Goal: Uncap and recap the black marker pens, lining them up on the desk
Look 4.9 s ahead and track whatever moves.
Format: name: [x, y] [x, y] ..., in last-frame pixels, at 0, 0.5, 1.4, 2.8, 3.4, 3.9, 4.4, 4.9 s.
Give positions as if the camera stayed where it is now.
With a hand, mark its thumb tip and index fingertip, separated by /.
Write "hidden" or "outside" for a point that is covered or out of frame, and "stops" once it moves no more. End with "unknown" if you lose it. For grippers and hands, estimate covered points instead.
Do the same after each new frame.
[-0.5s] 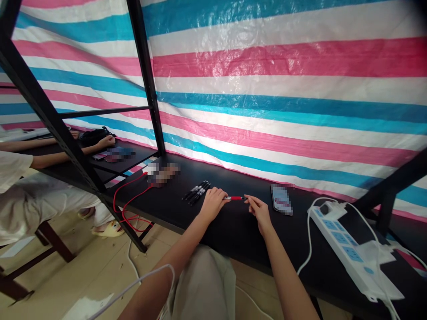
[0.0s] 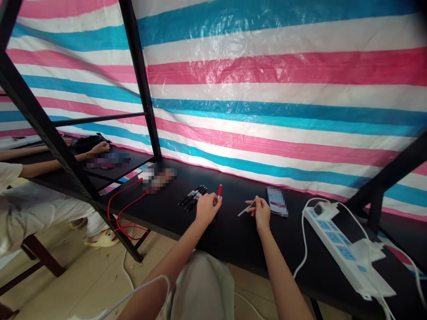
red pen's tip and refill: [246, 209] [228, 210] [221, 211] [221, 211] [221, 211] [221, 211] hidden hidden
black pen barrel: [197, 197] [197, 197] [203, 193] [221, 195] [222, 196] [213, 192] [225, 233] [230, 221]
black pen's tip and refill: hidden hidden hidden [230, 194] [231, 192] [245, 207] [232, 212] [227, 204]
left hand: [221, 198]/[216, 203] [219, 198]/[214, 205] [203, 197]/[202, 193] [220, 198]/[219, 198] [221, 199]/[222, 193] [214, 194]/[213, 195] [227, 207]/[217, 209] [239, 224]/[227, 224]
right hand: [256, 196]/[254, 201] [227, 192]/[225, 196] [231, 193]/[226, 198] [233, 190]/[228, 186] [234, 189]/[229, 186] [253, 190]/[245, 192] [229, 197]/[228, 194] [228, 198]/[229, 192]

